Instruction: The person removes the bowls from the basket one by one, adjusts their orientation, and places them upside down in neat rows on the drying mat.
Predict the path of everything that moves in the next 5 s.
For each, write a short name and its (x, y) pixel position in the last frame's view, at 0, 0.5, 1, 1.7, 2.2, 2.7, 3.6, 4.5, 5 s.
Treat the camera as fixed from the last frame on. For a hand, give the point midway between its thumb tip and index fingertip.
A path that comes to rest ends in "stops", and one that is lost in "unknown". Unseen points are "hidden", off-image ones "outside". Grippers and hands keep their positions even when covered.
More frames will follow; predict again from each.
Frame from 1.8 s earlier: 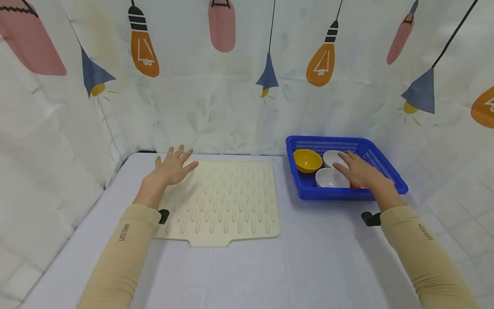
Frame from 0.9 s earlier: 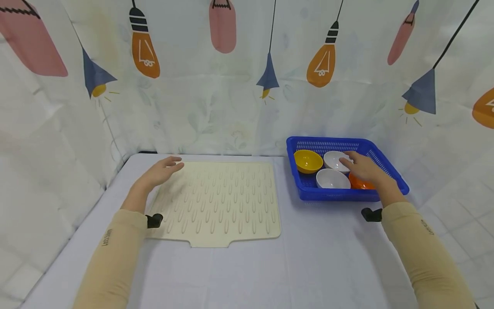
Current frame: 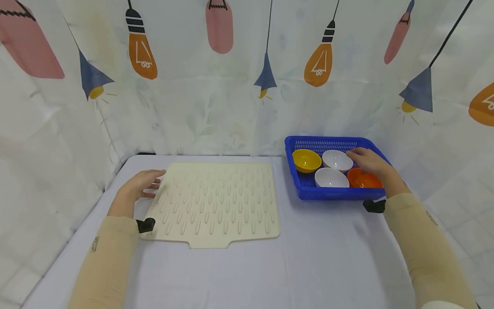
white bowl: (337, 160) (337, 160) (337, 160) (337, 160) (337, 160) (335, 161) (334, 160) (338, 152) (331, 145)
left hand: (151, 173) (149, 185) (147, 192) stops
right hand: (345, 152) (350, 147) (351, 146) (348, 144) (341, 149) (342, 151) (338, 155) (346, 148) (339, 140)

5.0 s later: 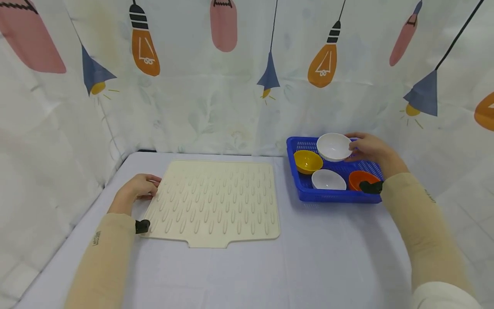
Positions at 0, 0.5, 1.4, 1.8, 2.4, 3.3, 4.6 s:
white bowl: (334, 147) (323, 145) (297, 152) (283, 162) (268, 177) (251, 187) (244, 191)
right hand: (342, 142) (330, 140) (304, 148) (289, 157) (273, 172) (256, 182) (249, 186)

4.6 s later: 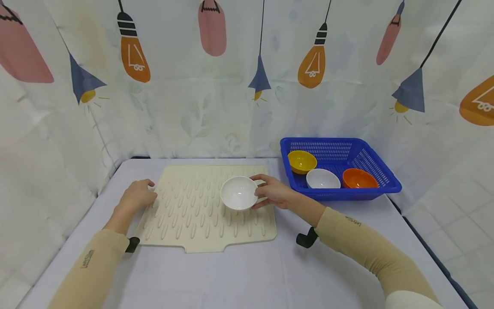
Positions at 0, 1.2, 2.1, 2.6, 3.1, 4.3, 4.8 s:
left hand: (141, 191) (208, 182) (219, 189) (219, 189) (220, 188) (221, 195) (223, 201)

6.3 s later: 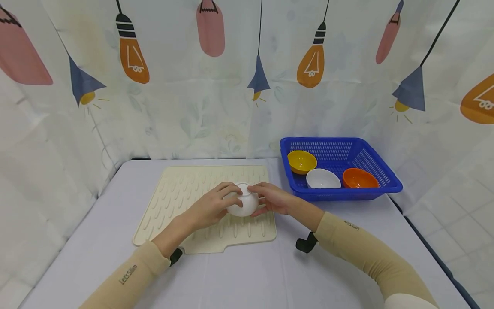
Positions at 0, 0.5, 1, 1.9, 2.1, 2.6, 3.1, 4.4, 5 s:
white bowl: (242, 199) (243, 200) (243, 201) (242, 200) (242, 200) (241, 199) (241, 198) (226, 193) (215, 189)
left hand: (226, 210) (230, 212) (231, 203) (232, 203) (231, 203) (230, 202) (230, 202) (215, 194) (203, 190)
right hand: (240, 191) (240, 191) (241, 191) (240, 191) (239, 191) (239, 196) (239, 194) (220, 193) (209, 188)

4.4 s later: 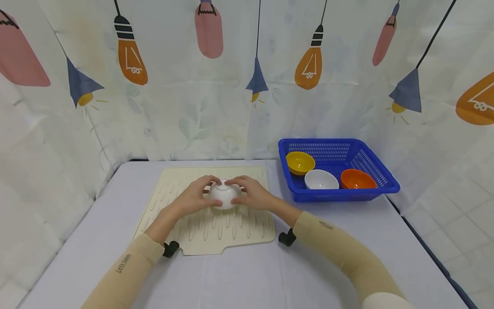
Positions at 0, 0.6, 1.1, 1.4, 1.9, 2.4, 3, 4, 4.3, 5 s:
white bowl: (225, 194) (214, 190) (202, 186) (198, 185) stops
left hand: (213, 195) (201, 191) (189, 186) (186, 185) (181, 185) (182, 184) (182, 184) (160, 183) (152, 182) (140, 188)
right hand: (219, 194) (208, 189) (196, 185) (192, 184) (188, 184) (191, 184) (195, 191) (206, 202) (211, 203) (224, 192)

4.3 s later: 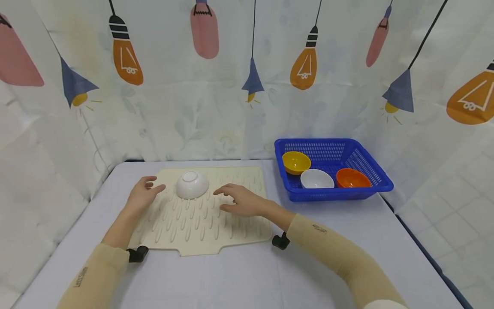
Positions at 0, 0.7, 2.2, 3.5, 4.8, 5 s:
left hand: (148, 182) (135, 188) (133, 203) stops
right hand: (208, 203) (221, 192) (259, 161) (298, 140) (296, 154) (296, 155)

